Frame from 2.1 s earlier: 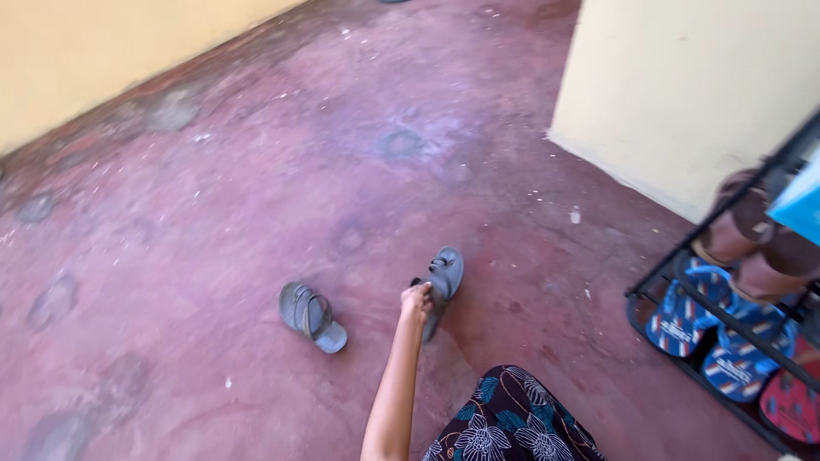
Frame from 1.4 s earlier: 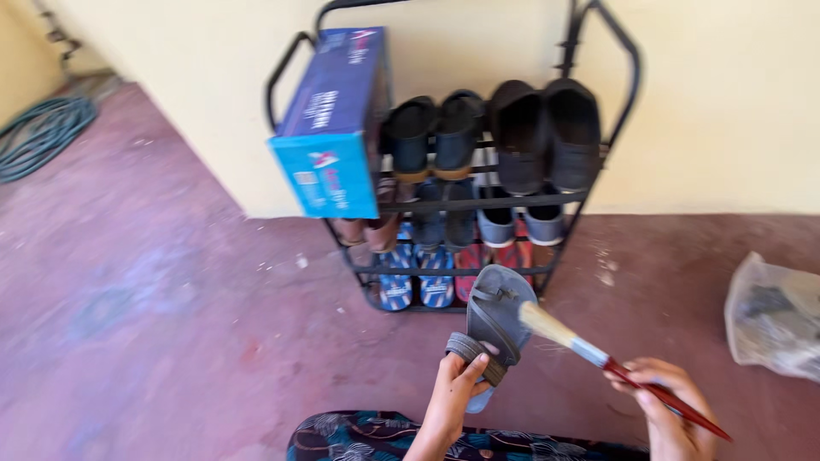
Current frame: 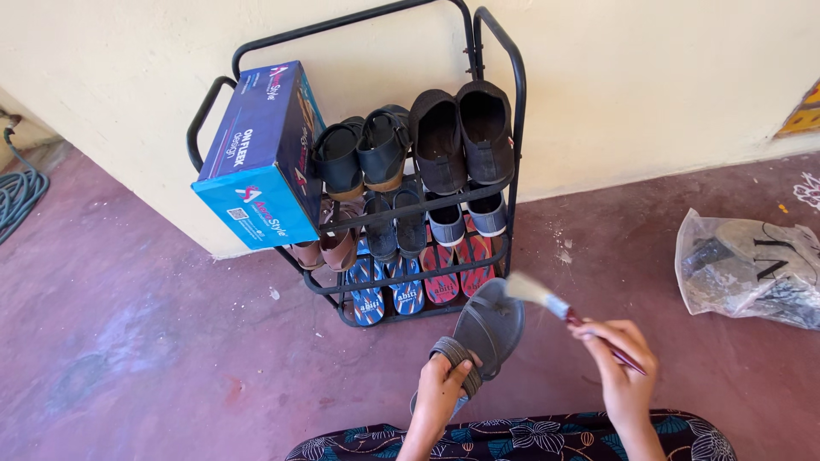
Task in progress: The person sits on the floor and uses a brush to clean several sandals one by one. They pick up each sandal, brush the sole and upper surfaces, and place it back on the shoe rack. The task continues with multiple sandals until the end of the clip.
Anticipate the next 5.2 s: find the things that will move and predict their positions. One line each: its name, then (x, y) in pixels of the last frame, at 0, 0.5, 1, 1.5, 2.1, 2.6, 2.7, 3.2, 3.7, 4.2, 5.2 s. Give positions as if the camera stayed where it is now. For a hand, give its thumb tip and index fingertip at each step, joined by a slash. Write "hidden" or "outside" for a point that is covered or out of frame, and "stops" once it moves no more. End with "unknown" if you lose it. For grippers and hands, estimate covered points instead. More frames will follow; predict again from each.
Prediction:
grey strappy toe-loop sandal (right foot): (477, 341) (476, 341) (477, 335) (471, 328) (443, 322) (433, 312) (428, 308) (423, 306) (437, 311) (447, 313) (431, 305)
paintbrush with red handle: (575, 320) (563, 314) (540, 333) (511, 351) (527, 373) (524, 380) (536, 369) (520, 359) (478, 350) (475, 335) (471, 319)
left hand: (468, 361)/(477, 363) (467, 360)/(474, 360) (466, 356)/(469, 356) (457, 345)/(457, 349) (426, 325)/(436, 323) (408, 320)/(415, 312) (405, 315)/(412, 305) (403, 316)/(408, 308) (420, 319)/(427, 313) (444, 330)/(458, 326) (454, 325)/(433, 314)
right hand: (588, 334)/(582, 328) (580, 336)/(570, 331) (566, 359)/(555, 357) (526, 372)/(522, 373) (545, 390)/(537, 390) (540, 400)/(533, 401) (553, 393)/(544, 391) (542, 396)/(533, 388) (487, 376)/(481, 367) (484, 372)/(479, 360) (483, 340)/(475, 332)

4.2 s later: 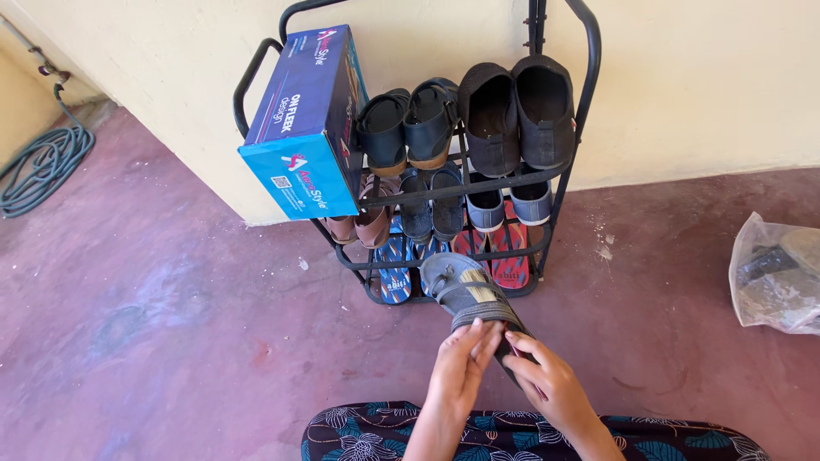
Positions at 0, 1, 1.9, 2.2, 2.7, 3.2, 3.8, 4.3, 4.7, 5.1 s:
grey strappy toe-loop sandal (right foot): (475, 305) (459, 295) (468, 296) (464, 294) (457, 290) (461, 284) (472, 276) (455, 281) (437, 272) (435, 273)
paintbrush with red handle: (505, 330) (500, 313) (483, 320) (494, 324) (504, 330) (499, 331) (489, 310) (504, 342) (508, 356) (519, 337)
left hand: (471, 322)/(486, 320) (482, 318)/(461, 304) (458, 324)/(449, 297) (452, 322)/(444, 295) (446, 317)/(435, 293) (447, 310)/(435, 286) (464, 312)/(453, 287) (446, 309)/(431, 285) (432, 304)/(413, 282) (429, 302)/(410, 281)
right hand: (511, 370)/(507, 357) (511, 336)/(504, 327) (491, 348)/(491, 339) (504, 351)/(504, 345) (515, 355)/(516, 348) (509, 353)/(516, 348) (493, 340)/(492, 333) (518, 369)/(524, 363) (524, 384)/(526, 379) (535, 369)/(532, 358)

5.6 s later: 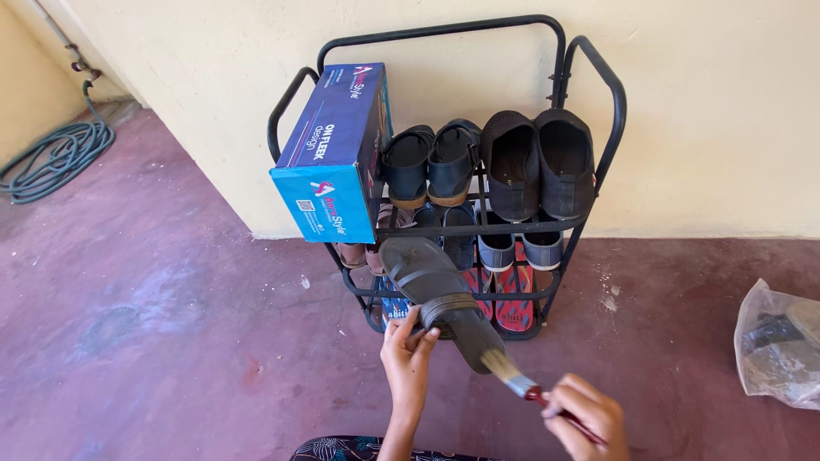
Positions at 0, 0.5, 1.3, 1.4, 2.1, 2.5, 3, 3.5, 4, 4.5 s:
grey strappy toe-loop sandal (right foot): (442, 301) (430, 298) (444, 306) (443, 305) (447, 307) (472, 324) (496, 343) (479, 337) (462, 328) (438, 316)
paintbrush with red handle: (537, 394) (554, 393) (526, 379) (520, 380) (560, 361) (546, 353) (573, 311) (577, 351) (596, 350) (577, 387)
left hand: (435, 329)/(419, 305) (427, 326)/(411, 304) (443, 332)/(426, 310) (443, 333)/(426, 310) (437, 340)/(427, 312) (458, 356)/(453, 324) (471, 372)/(472, 337) (462, 362)/(458, 330) (453, 350)/(440, 324) (439, 337)/(419, 321)
right hand: (541, 410)/(549, 405) (570, 418)/(576, 416) (535, 401)/(542, 401) (534, 406)/(543, 406) (574, 374)/(574, 377) (560, 374)/(564, 375) (590, 328)/(590, 331) (591, 356)/(590, 357) (608, 367)/(607, 367) (594, 405)/(596, 404)

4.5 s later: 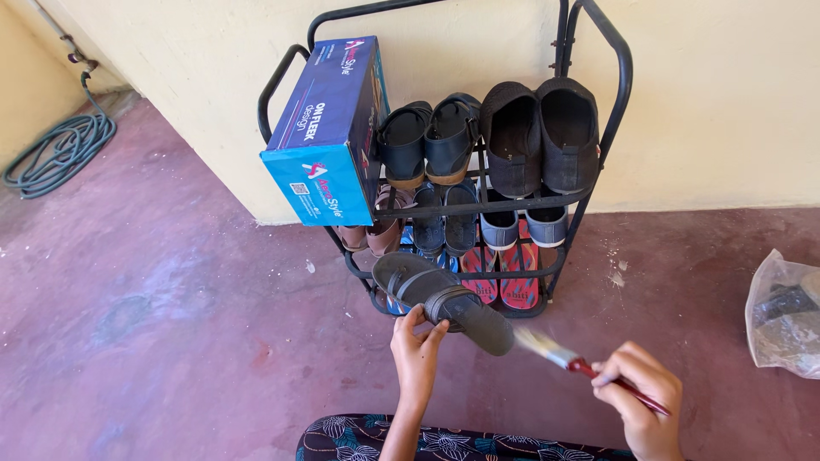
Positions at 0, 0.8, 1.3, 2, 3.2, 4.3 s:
grey strappy toe-loop sandal (right foot): (442, 300) (435, 302) (373, 320) (501, 296) (529, 271) (529, 271)
grey strappy toe-loop sandal (left foot): hidden hidden hidden hidden outside (273, 338)
paintbrush with red handle: (584, 368) (519, 352) (515, 344) (574, 366) (484, 372) (528, 369)
left hand: (444, 321)/(424, 305) (438, 330)/(417, 312) (367, 349)/(354, 337) (482, 293)/(482, 284) outside (286, 372)/(289, 357)
right hand: (602, 384)/(603, 384) (536, 382)/(540, 379) (522, 358)/(521, 355) (582, 381)/(581, 376) (486, 374)/(486, 369) (548, 393)/(543, 383)

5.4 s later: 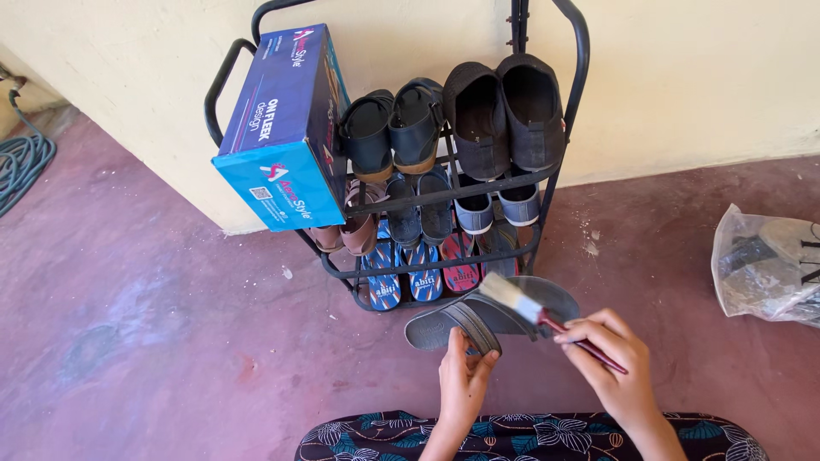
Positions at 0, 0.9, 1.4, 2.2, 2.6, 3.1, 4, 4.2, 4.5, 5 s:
grey strappy toe-loop sandal (left foot): (487, 315) (457, 303) (452, 305) (426, 290) (420, 289) (394, 293) (396, 319) (424, 295) (444, 250) (461, 251)
paintbrush with red handle: (547, 320) (611, 352) (556, 353) (537, 363) (524, 366) (520, 362) (534, 316) (537, 307) (516, 301) (530, 305)
left hand: (493, 351)/(471, 336) (459, 333)/(443, 315) (441, 333)/(439, 327) (425, 317)/(425, 313) (421, 317)/(423, 311) (402, 321)/(404, 316) (390, 318)/(396, 320) (424, 301)/(427, 302) (445, 266)/(444, 267) (448, 242)/(457, 237)
right hand: (576, 347)/(571, 338) (629, 359)/(620, 360) (583, 369)/(577, 367) (555, 376)/(550, 375) (528, 382)/(527, 383) (525, 370)/(526, 372) (591, 340)/(592, 340) (544, 322)/(542, 320) (524, 311)/(521, 309) (539, 315)/(535, 312)

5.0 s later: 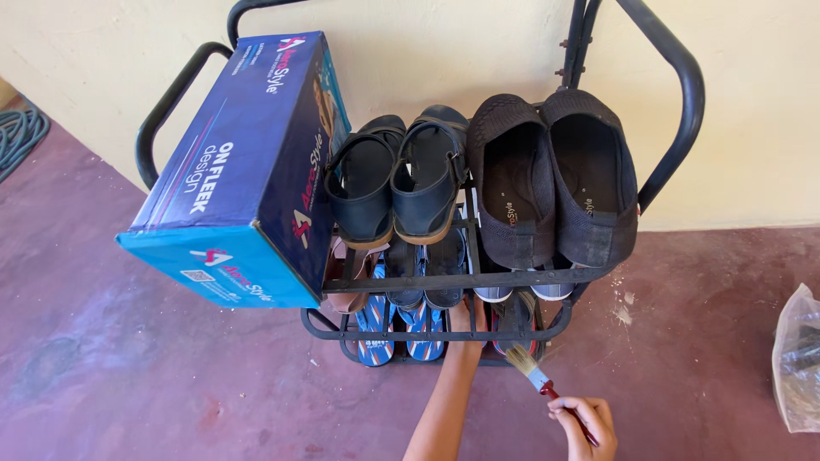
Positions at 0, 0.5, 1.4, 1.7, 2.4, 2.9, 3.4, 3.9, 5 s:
paintbrush with red handle: (550, 392) (575, 386) outside (815, 376) (656, 409) (763, 439) (738, 402) (685, 423) outside
translucent plastic bag with black lettering and contents: (799, 361) (799, 361) outside outside (600, 409) (614, 413) outside outside (519, 460)
left hand: (455, 285)/(466, 279) (453, 290)/(459, 281) (547, 448)/(547, 419) (548, 440)/(547, 423) (528, 416)/(487, 404) (528, 420)/(533, 417) (543, 442)/(576, 433) outside/(437, 444) (499, 406)/(511, 398)
right hand: (560, 407)/(555, 402) (584, 408)/(581, 393) (791, 399)/(791, 402) (754, 383)/(752, 380) (620, 443)/(604, 414) (712, 442)/(705, 418) (669, 451)/(674, 445) outside outside

